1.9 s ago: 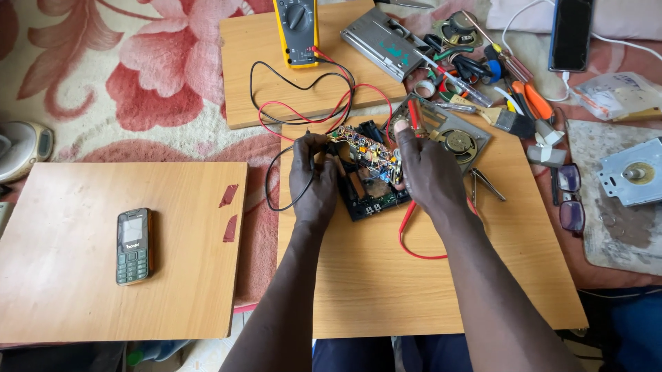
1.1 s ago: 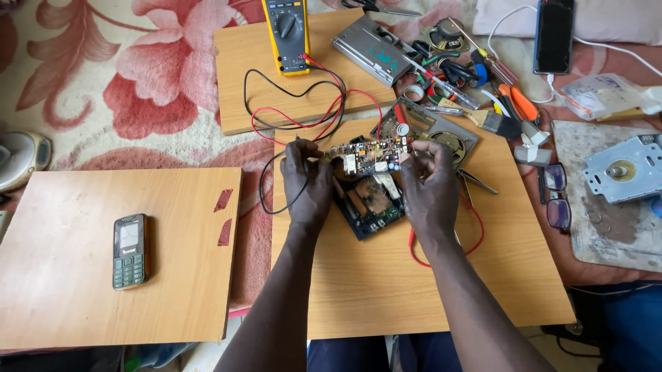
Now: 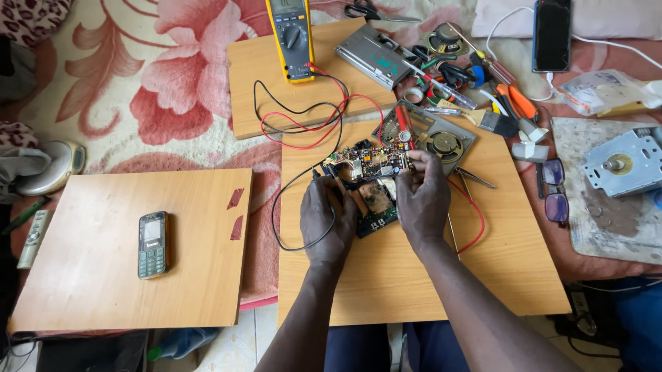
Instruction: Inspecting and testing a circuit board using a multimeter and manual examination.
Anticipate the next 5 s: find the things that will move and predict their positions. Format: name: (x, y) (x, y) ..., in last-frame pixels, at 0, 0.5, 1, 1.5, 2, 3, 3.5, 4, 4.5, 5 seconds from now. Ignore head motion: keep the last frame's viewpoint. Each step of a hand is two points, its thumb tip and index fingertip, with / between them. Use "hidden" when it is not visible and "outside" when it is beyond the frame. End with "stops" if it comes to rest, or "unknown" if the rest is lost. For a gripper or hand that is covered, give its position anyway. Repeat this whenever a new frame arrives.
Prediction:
circuit board: (372, 163) (371, 155) (368, 154) (367, 158) (367, 158) (367, 155) (366, 151) (368, 148) (365, 149) (364, 151)
black multimeter probe: (323, 190) (322, 186) (330, 181) (333, 186) (334, 187) (334, 183) (341, 163) (342, 159) (321, 171) (311, 172)
black radio casing: (370, 196) (368, 192) (367, 190) (366, 192) (366, 191) (368, 189) (363, 185) stops
left hand: (348, 194)/(334, 185) (349, 194)/(333, 184) (349, 196)/(340, 184) (346, 197)/(346, 188) (346, 196)/(345, 188) (343, 189)/(344, 185) (356, 175)/(349, 165) (354, 162)/(351, 159) (335, 162)/(330, 158) (341, 166)/(325, 162)

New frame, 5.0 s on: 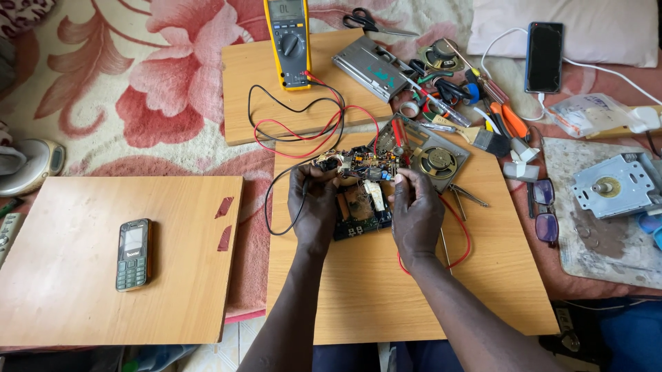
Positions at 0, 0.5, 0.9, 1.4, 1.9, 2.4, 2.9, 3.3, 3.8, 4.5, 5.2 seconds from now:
circuit board: (361, 165) (359, 160) (361, 152) (360, 152) (360, 152) (361, 153) stops
black multimeter probe: (306, 184) (314, 184) (310, 182) (311, 182) (311, 177) (317, 177) stops
right hand: (401, 178)/(398, 171) (398, 179)/(398, 163) (397, 180)/(401, 146) (389, 182)/(399, 146) (385, 184)/(397, 146) (388, 186)/(398, 150) (395, 184)/(390, 158) (392, 186)/(376, 176) (390, 187)/(376, 186) (358, 181)/(356, 178) (360, 190)/(361, 187)

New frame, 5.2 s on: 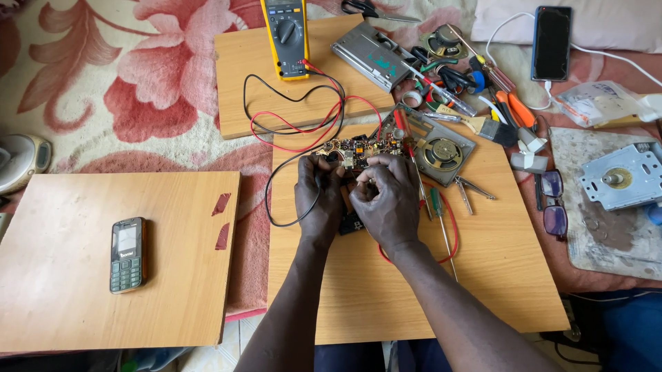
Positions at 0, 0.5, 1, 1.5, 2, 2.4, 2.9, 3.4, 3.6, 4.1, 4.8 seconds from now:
circuit board: (362, 152) (363, 156) (367, 157) (363, 171) (366, 172) (372, 166) (364, 176) (370, 167) (372, 167) (373, 180) (372, 181)
black multimeter probe: (317, 176) (316, 176) (326, 175) (325, 188) (308, 185) (316, 170) (306, 172) (302, 174) (309, 171) (302, 169) (309, 169)
black radio casing: (351, 197) (351, 197) (351, 197) (351, 197) (351, 197) (351, 197) (351, 197) (358, 209) (355, 219) stops
left hand: (340, 168)/(328, 168) (338, 168)/(327, 168) (341, 173)/(336, 172) (338, 183)/(334, 186) (325, 188)/(319, 180) (334, 177)/(326, 170) (332, 182)/(317, 171) (325, 183)/(310, 170) (327, 178)/(318, 167) (324, 182)/(314, 170) (331, 184)/(318, 170)
right hand: (362, 186)/(363, 183) (387, 171)/(401, 147) (395, 168)/(419, 141) (396, 180)/(408, 170) (399, 183)/(410, 171) (401, 181)/(414, 169) (396, 184)/(405, 172) (388, 183)/(408, 172) (390, 182)/(408, 171) (395, 185)/(412, 177) (396, 188)/(411, 178)

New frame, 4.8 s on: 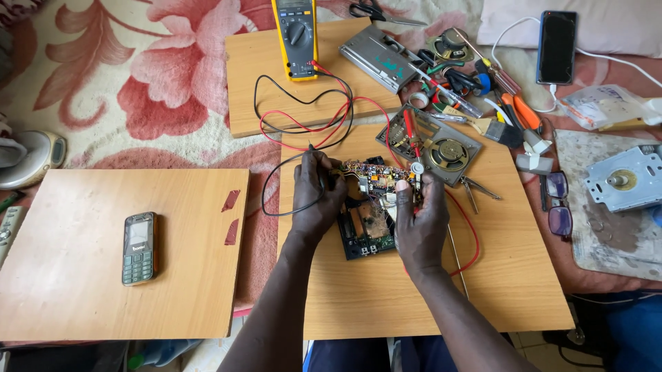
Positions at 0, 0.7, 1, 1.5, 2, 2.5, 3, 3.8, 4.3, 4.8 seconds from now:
circuit board: (380, 178) (377, 176) (374, 178) (366, 184) (371, 187) (370, 186) (375, 192) (372, 194) (370, 196) (367, 198)
black multimeter probe: (318, 165) (314, 167) (311, 168) (309, 174) (309, 177) (303, 188) (302, 191) (286, 194) stops
left hand: (339, 180)/(327, 166) (346, 177)/(325, 168) (342, 180)/(323, 171) (338, 186)/(319, 178) (339, 191)/(318, 181) (352, 197)/(317, 190) (343, 196)/(316, 193) (317, 193)/(299, 190) (316, 194)/(292, 190) (316, 195)/(292, 190)
right hand: (404, 185)/(418, 175) (395, 191)/(414, 176) (393, 188)/(404, 172) (384, 193)/(381, 183) (375, 210)/(395, 198) (387, 207)/(391, 174) (394, 215)/(396, 171) (392, 220)/(397, 166) (390, 220)/(394, 171) (388, 219)/(392, 178)

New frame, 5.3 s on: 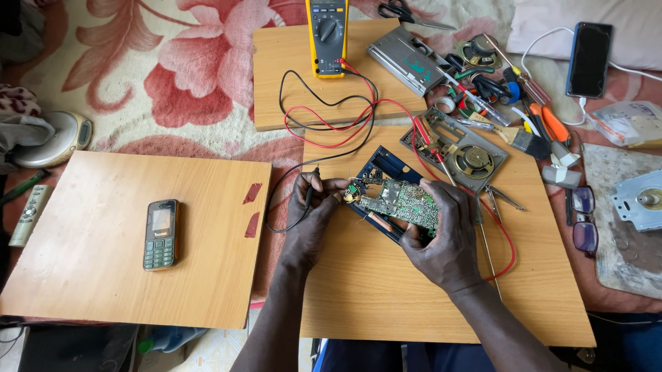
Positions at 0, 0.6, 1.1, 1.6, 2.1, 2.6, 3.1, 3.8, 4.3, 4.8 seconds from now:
circuit board: (396, 200) (396, 199) (399, 195) (404, 192) (402, 192) (403, 190) (402, 189) (399, 184) stops
black multimeter probe: (310, 189) (310, 190) (315, 188) (324, 188) (333, 189) (338, 190) (331, 181) (333, 186) (343, 188) (341, 188)
left hand: (343, 194)/(320, 188) (342, 193)/(321, 187) (340, 194)/(325, 188) (341, 198)/(335, 190) (359, 194)/(346, 192) (359, 197)/(349, 191) (337, 182)/(331, 157) (357, 192)/(339, 163) (364, 197)/(348, 164) (366, 195)/(350, 163)
right hand: (415, 224)/(425, 183) (416, 223)/(426, 182) (413, 220)/(429, 177) (421, 199)/(445, 178) (424, 202)/(434, 175) (444, 191)/(459, 172) (441, 191)/(446, 165) (423, 205)/(443, 165) (425, 201)/(449, 164) (439, 198)/(448, 164)

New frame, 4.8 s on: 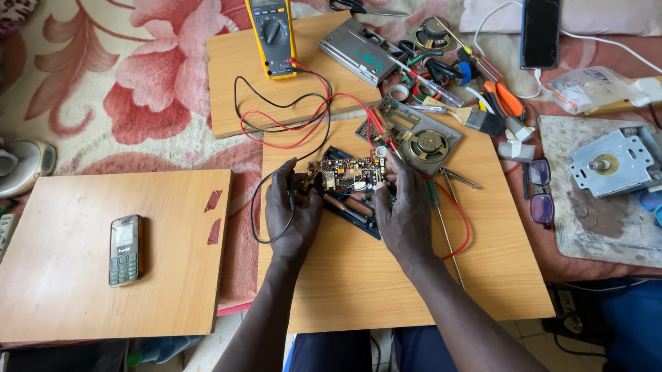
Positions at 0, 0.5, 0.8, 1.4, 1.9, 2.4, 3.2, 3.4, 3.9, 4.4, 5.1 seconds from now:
left hand: (317, 189)/(297, 160) (314, 191)/(294, 160) (315, 192)/(295, 160) (316, 191)/(295, 158) (303, 196)/(292, 161) stops
right hand: (383, 185)/(387, 150) (377, 186)/(387, 151) (378, 186)/(386, 150) (377, 187)/(384, 151) (377, 187)/(384, 152) (379, 183)/(386, 153) (386, 184)/(377, 144) (387, 184)/(380, 142) (430, 174)/(427, 153) (423, 172)/(419, 155) (407, 200)/(401, 180)

